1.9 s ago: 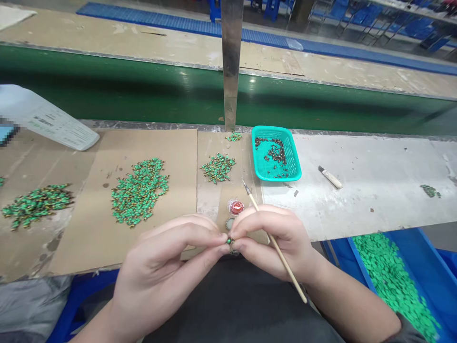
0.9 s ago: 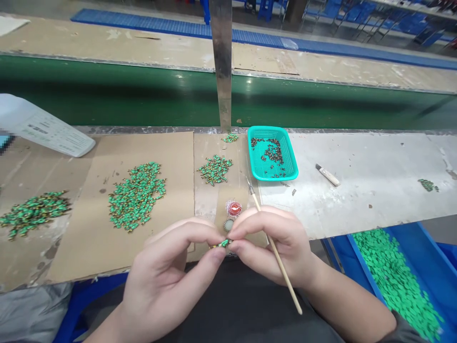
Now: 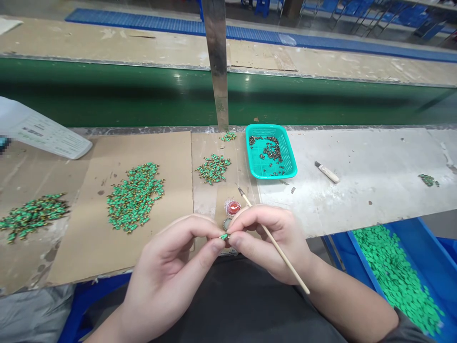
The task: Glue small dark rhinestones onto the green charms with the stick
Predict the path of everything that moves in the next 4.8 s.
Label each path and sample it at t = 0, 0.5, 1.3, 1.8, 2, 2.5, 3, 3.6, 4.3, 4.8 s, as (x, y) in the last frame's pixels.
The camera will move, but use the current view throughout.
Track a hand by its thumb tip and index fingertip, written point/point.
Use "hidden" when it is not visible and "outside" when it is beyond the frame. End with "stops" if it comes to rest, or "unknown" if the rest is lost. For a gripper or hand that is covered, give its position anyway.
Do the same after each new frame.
thin wooden glue stick: (273, 241) (272, 232) (310, 223) (301, 221) (294, 219) (278, 196) (263, 195) (270, 198) (281, 215) (285, 222)
small green charm: (224, 237) (226, 224) hidden hidden hidden hidden hidden hidden hidden hidden
small green charm: hidden hidden hidden hidden hidden (184, 202) (207, 219) (211, 223) (217, 234) (218, 235)
left hand: (216, 236)/(226, 246) (228, 226)/(225, 238) (169, 166)/(162, 159) (169, 181)/(164, 174) (167, 177)/(161, 171) (193, 205)/(185, 201) (214, 225)/(204, 220) (213, 222)/(208, 222) (219, 231)/(211, 236) (222, 232)/(209, 238)
right hand: (224, 240)/(229, 246) (222, 228)/(229, 229) (299, 197)/(270, 206) (272, 204)/(268, 204) (269, 202)/(263, 201) (259, 198)/(255, 201) (248, 197)/(249, 201) (252, 203)/(256, 204) (245, 228)/(249, 227) (240, 235)/(245, 233)

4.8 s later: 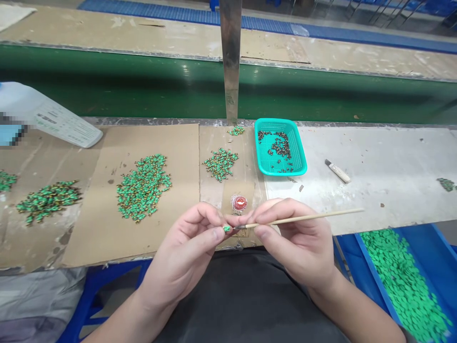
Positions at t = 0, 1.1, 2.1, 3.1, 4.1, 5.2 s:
thin wooden glue stick: (298, 219) (303, 221) (341, 176) (296, 206) (276, 240) (280, 241)
small green charm: (226, 229) (227, 232) (218, 218) (219, 226) (229, 234) (231, 232)
small dark rhinestone: hidden hidden hidden (255, 201) (234, 232) (236, 231)
left hand: (231, 226)/(217, 231) (229, 228)/(219, 229) (219, 219)/(214, 218) (222, 227)/(213, 230) (235, 234)/(218, 233) (233, 233)/(213, 235)
right hand: (250, 230)/(256, 228) (254, 231)/(262, 232) (322, 151)/(301, 154) (262, 182)/(262, 189) (235, 234)/(236, 242) (238, 233)/(238, 233)

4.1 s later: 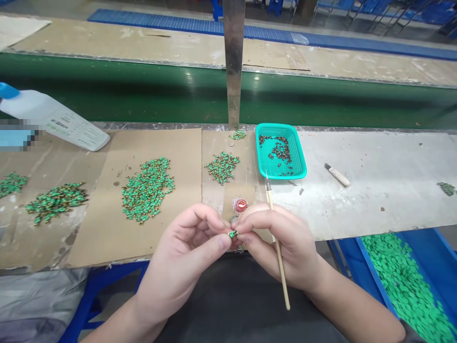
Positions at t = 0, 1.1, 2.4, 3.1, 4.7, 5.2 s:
thin wooden glue stick: (276, 240) (280, 241) (283, 244) (288, 244) (297, 222) (286, 222)
small green charm: (231, 234) (233, 233) (237, 234) (237, 235) (213, 163) hidden
left hand: (237, 234)/(221, 233) (235, 234)/(216, 235) (229, 236)/(232, 241) (244, 241)/(233, 243) (216, 162)/(210, 153) (196, 158)/(193, 152)
right hand: (237, 235)/(238, 242) (239, 234)/(240, 234) (235, 237)/(241, 243) (229, 252)/(243, 243) (274, 208)/(272, 218) (271, 217)/(269, 229)

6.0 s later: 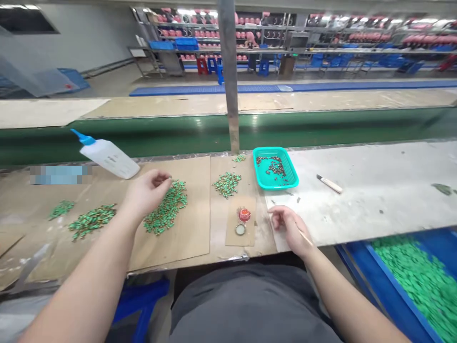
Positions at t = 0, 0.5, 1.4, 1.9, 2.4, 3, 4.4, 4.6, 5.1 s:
thin wooden glue stick: (293, 225) (279, 198) (273, 199) (274, 193) (269, 195) (274, 196) (277, 195) (278, 197) (283, 199)
small green charm: hidden (219, 220) (228, 221) (229, 219) (230, 222) (232, 226) stops
left hand: (180, 179)/(174, 180) (224, 221)/(218, 223) (236, 225)/(228, 225) (236, 216)/(233, 226) (234, 219)/(233, 232) (233, 221)/(232, 236) (235, 221)/(234, 235) (236, 221)/(234, 236) (238, 221)/(235, 236)
right hand: (282, 208)/(268, 217) (262, 199)/(259, 205) (257, 201)/(260, 208) (251, 203)/(254, 206) (247, 205)/(252, 209) (247, 212)/(248, 211) (249, 215)/(251, 209) (249, 217)/(251, 211) (247, 220)/(250, 217)

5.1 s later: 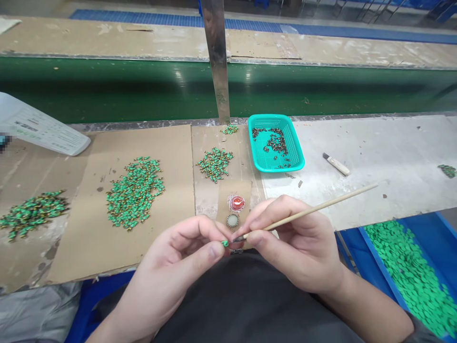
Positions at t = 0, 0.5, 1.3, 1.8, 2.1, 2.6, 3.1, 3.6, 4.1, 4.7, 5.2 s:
thin wooden glue stick: (304, 212) (305, 209) (339, 185) (284, 150) (281, 156) (306, 177) (295, 237) (284, 239) (282, 239) (272, 243) (283, 245)
small green charm: (225, 244) (225, 244) (217, 231) (206, 217) (206, 218) (215, 227) (229, 238) stops
small dark rhinestone: hidden hidden hidden hidden hidden (272, 175) (247, 232) (233, 235) stops
left hand: (231, 238)/(226, 252) (230, 239)/(224, 254) (218, 227)/(213, 237) (212, 217)/(204, 224) (211, 220)/(203, 226) (219, 227)/(210, 234) (232, 245)/(227, 245) (232, 243)/(226, 252) (232, 239)/(226, 250) (232, 236)/(222, 253) (227, 237)/(221, 250)
right hand: (245, 243)/(250, 244) (250, 237)/(259, 237) (292, 187)/(289, 191) (275, 150)/(272, 151) (269, 161)/(269, 155) (270, 173)/(273, 177) (238, 242)/(251, 236) (231, 240)/(235, 244) (231, 237)/(234, 244) (231, 235)/(226, 255) (230, 238)/(235, 246)

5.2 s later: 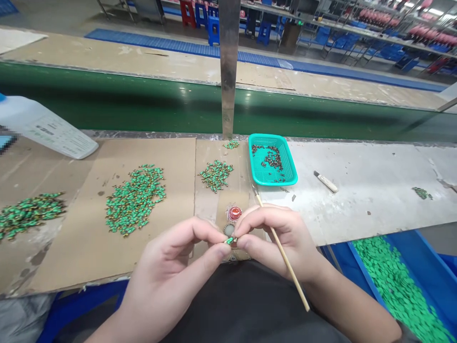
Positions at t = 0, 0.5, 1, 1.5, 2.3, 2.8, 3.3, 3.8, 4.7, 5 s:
thin wooden glue stick: (280, 248) (283, 253) (278, 253) (283, 262) (278, 298) (284, 302) (274, 257) (287, 239) (302, 234) (302, 227)
small green charm: (229, 240) (232, 245) (231, 242) (234, 251) (227, 286) (231, 289) (220, 251) (194, 206) hidden hidden
small dark rhinestone: (235, 239) (237, 244) (233, 243) (237, 250) hidden hidden (222, 246) hidden hidden hidden
left hand: (230, 241)/(224, 253) (222, 246)/(228, 252) (215, 245)/(228, 253) (222, 253)/(230, 263) (222, 287)/(227, 301) (234, 288)/(233, 298) (231, 260)/(216, 262) (201, 204)/(195, 211) (149, 167)/(144, 162) (153, 159)/(147, 159)
right hand: (233, 241)/(238, 248) (233, 248)/(238, 253) (231, 246)/(235, 252) (233, 263)/(241, 261) (224, 302)/(232, 298) (221, 323)/(235, 295) (229, 247)/(229, 248) (256, 220)/(254, 231) (286, 211)/(264, 223) (281, 204)/(271, 208)

